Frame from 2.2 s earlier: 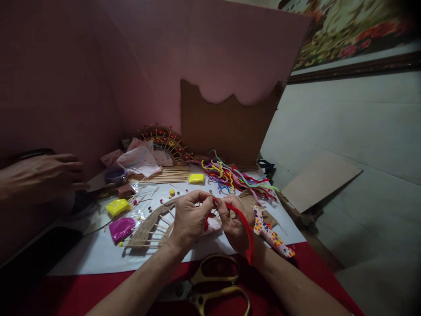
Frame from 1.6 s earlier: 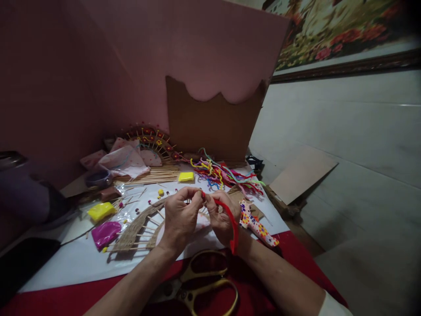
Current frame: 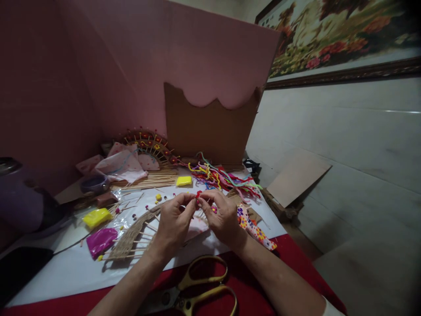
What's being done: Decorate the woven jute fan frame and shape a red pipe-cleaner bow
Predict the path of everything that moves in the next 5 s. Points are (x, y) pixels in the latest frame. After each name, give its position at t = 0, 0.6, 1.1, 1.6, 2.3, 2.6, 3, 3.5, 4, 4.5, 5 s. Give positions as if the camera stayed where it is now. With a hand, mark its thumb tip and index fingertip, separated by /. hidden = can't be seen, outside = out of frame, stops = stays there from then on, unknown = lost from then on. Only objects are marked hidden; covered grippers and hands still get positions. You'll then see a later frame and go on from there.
red pipe cleaner: (199, 196) (205, 205) (194, 206) (215, 239) (229, 242) (226, 242) (226, 239) (231, 244) (217, 240) (205, 231) (192, 200)
left hand: (199, 200)/(200, 204) (200, 203)/(203, 205) (194, 196)/(194, 201) (194, 196)/(193, 205) (192, 201)/(194, 209) (192, 204)/(195, 206) (194, 201)/(189, 210) (195, 207)/(192, 213) (189, 198)/(191, 194) (191, 204)/(196, 203) (191, 208)/(192, 213)
right hand: (203, 201)/(199, 200) (204, 204)/(198, 201) (230, 181)/(226, 184) (200, 198)/(198, 199) (198, 205)/(202, 212) (198, 203)/(199, 212) (195, 204)/(198, 209) (197, 208)/(200, 211) (198, 204)/(198, 207) (201, 206)/(197, 207) (199, 209)/(194, 209)

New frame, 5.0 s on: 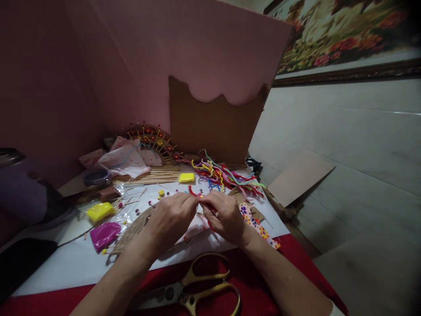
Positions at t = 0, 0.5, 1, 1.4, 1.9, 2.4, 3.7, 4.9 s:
red pipe cleaner: (197, 197) (197, 195) (198, 199) (200, 199) (202, 201) (204, 199) (213, 221) (207, 195)
left hand: (195, 205)/(196, 210) (194, 203)/(197, 209) (190, 198)/(195, 199) (194, 204)/(199, 207) (199, 200)/(201, 204) (177, 188)/(181, 189) outside (187, 194)/(186, 198)
right hand: (203, 206)/(199, 206) (204, 205)/(198, 205) (205, 206)/(200, 207) (205, 207)/(200, 206) (207, 206)/(203, 207) (214, 210)/(208, 209) (217, 187)/(219, 193) (215, 193)/(216, 198)

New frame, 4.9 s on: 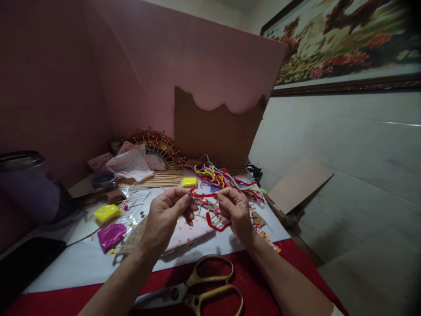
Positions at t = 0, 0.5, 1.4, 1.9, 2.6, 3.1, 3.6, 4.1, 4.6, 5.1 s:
red pipe cleaner: (212, 197) (210, 200) (206, 221) (202, 213) (204, 215) (203, 212) (209, 229) (193, 245) (195, 248) (190, 249)
left hand: (194, 196)/(192, 199) (189, 192)/(189, 196) (189, 191)/(188, 196) (194, 193)/(191, 196) (189, 192)/(188, 195) (189, 192)/(187, 194) (196, 199)/(197, 201) (206, 205)/(200, 221) (207, 213)/(207, 213) (205, 212)/(206, 214)
right hand: (219, 195)/(219, 200) (217, 200)/(218, 205) (210, 223)/(206, 231) (202, 215)/(201, 229) (208, 213)/(194, 223) (206, 215)/(197, 225) (215, 217)/(203, 250) (208, 212)/(207, 213) (211, 208)/(211, 208) (211, 207)/(211, 209)

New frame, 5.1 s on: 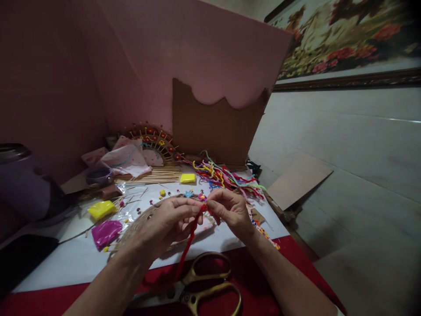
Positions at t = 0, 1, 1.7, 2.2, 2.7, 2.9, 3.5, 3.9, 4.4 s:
red pipe cleaner: (186, 248) (130, 242) (133, 244) (194, 195) (198, 198) (172, 222) (139, 218) (149, 209) (203, 209)
left hand: (203, 210)/(203, 212) (202, 209)/(207, 209) (204, 210)/(204, 213) (192, 197)/(191, 202) (194, 206)/(196, 206) (195, 212)/(200, 213) (207, 215)/(209, 221) (203, 210)/(205, 219) (202, 207)/(202, 216)
right hand: (209, 204)/(209, 206) (208, 210)/(203, 204) (225, 192)/(221, 191) (208, 299)/outside outside/(200, 301) (218, 205)/(214, 204) (212, 210)/(209, 210) (210, 213)/(205, 211) (214, 206)/(207, 206)

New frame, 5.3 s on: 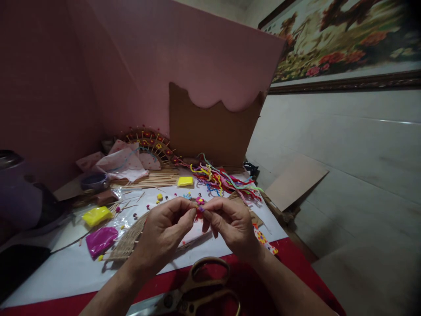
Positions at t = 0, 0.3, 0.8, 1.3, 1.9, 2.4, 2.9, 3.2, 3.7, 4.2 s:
red pipe cleaner: (200, 212) (199, 212) (201, 213) (197, 207) (203, 284) (168, 284) (181, 280) (107, 241) (138, 253) (109, 284)
left hand: (198, 210)/(200, 220) (200, 209)/(198, 219) (194, 204)/(196, 220) (193, 216)/(196, 213) (185, 247)/(175, 267) (188, 225)/(189, 228) (188, 229)/(187, 230) (186, 228)/(181, 229) (186, 232)/(179, 232) (184, 240)/(178, 240)
right hand: (206, 214)/(202, 217) (205, 216)/(201, 217) (210, 216)/(205, 218) (211, 208)/(206, 211) (194, 235)/(200, 238) (192, 222)/(194, 232) (188, 229)/(190, 235) (188, 229)/(188, 236) (187, 233)/(185, 238) (188, 241)/(184, 247)

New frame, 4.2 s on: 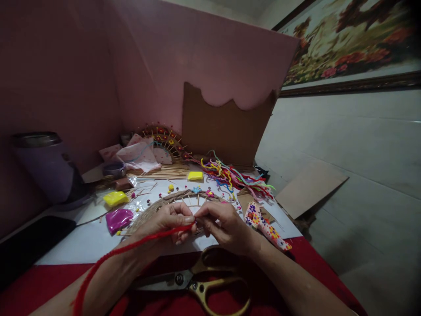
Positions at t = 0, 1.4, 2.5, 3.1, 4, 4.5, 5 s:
red pipe cleaner: (128, 248) (147, 250) (161, 251) (162, 253) (163, 254) (135, 259) (115, 266)
left hand: (196, 218)/(190, 219) (189, 208)/(189, 207) (195, 213)/(188, 213) (201, 215)/(193, 226) (201, 211)/(192, 225) (181, 192)/(176, 206) (176, 189)/(173, 200)
right hand: (200, 221)/(195, 226) (207, 276)/(216, 284) (196, 220)/(192, 219) (199, 220)/(197, 228) (197, 216)/(200, 218) (190, 247)/(192, 253) (185, 292)/(187, 299)

